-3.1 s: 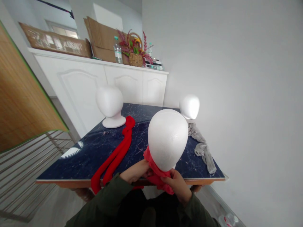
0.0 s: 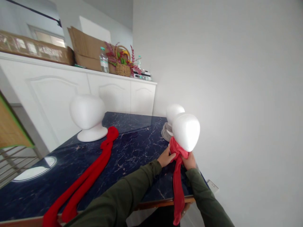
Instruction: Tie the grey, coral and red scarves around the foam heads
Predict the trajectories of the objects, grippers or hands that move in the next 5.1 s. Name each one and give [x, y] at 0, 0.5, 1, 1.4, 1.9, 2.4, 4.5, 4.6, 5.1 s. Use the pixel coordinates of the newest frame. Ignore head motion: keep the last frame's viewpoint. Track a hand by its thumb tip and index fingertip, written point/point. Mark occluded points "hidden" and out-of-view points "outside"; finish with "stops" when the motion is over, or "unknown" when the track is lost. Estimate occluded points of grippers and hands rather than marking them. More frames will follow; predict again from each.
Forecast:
white foam head: [89, 115] [89, 115] [89, 115] [89, 115] [87, 115] [99, 135] [118, 159] stops
red scarf: [96, 169] [97, 169] [121, 166] [156, 171] [153, 169] [151, 167] [148, 177] [148, 180] [130, 202]
left hand: [176, 155]/[176, 145] [87, 182]/[81, 178] [124, 197]/[126, 196] [94, 141]/[85, 134] [100, 126]/[82, 125] [109, 154]/[103, 145] [69, 149]/[77, 145] [66, 156]/[74, 149] [111, 208]/[118, 192]
right hand: [181, 153]/[185, 147] [176, 168]/[188, 159] [123, 169]/[115, 180] [156, 157]/[157, 155] unknown

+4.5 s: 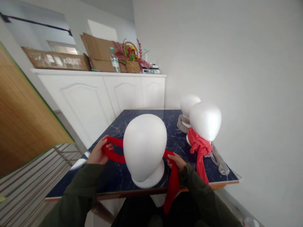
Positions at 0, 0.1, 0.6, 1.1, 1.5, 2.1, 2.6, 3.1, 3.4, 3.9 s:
red scarf: [171, 165] [172, 168] [159, 186] [153, 187] [152, 194] [148, 184] [137, 193] [150, 200] [152, 198] [161, 188]
left hand: [104, 143]/[109, 139] [104, 148]/[109, 143] [147, 189]/[149, 177] [153, 190]/[158, 178] [154, 190]/[157, 176] [134, 177]/[138, 178] [124, 189]/[130, 185] [147, 190]/[153, 185] [147, 188]/[153, 183] [147, 192]/[145, 186]
right hand: [168, 156]/[168, 158] [169, 161]/[168, 162] [159, 179]/[162, 176] [147, 195]/[149, 192] [152, 189]/[152, 191] [166, 174]/[166, 173] [166, 171]/[164, 171] [159, 201]/[158, 184] [161, 199]/[160, 198] [184, 183]/[179, 178]

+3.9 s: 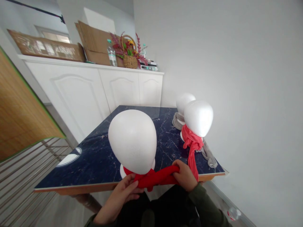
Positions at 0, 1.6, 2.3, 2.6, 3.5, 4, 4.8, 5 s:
white foam head: [133, 143] [219, 146] [222, 147] stops
red scarf: [154, 178] [208, 177] [202, 178] [202, 173] stops
left hand: [139, 181]/[138, 176] [199, 173]/[193, 149] [189, 177]/[185, 154] [169, 169]/[170, 158] [149, 161]/[152, 156] [150, 161]/[152, 156] [155, 163]/[158, 158] [184, 173]/[187, 159]
right hand: [175, 174]/[170, 169] [220, 178]/[221, 168] [204, 196]/[219, 179] [194, 189]/[194, 185] [154, 162]/[151, 154] [154, 161]/[151, 155] unknown

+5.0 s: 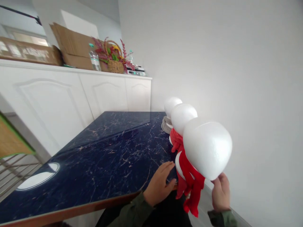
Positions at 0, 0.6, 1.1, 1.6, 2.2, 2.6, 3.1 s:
white foam head: [206, 149] [206, 152] [137, 135] [129, 140] stops
red scarf: [193, 182] [187, 183] [126, 192] [127, 186] [116, 184] [104, 179] [117, 186]
left hand: [172, 181]/[174, 165] [190, 189]/[182, 159] [135, 163]/[128, 149] unknown
right hand: [214, 177]/[213, 173] [198, 179]/[194, 171] [143, 160]/[141, 153] [135, 162]/[143, 159] [143, 161]/[140, 166] [150, 158]/[147, 159] unknown

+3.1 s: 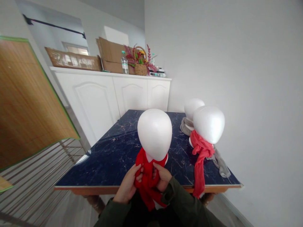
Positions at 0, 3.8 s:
red scarf: [148, 175] [133, 150]

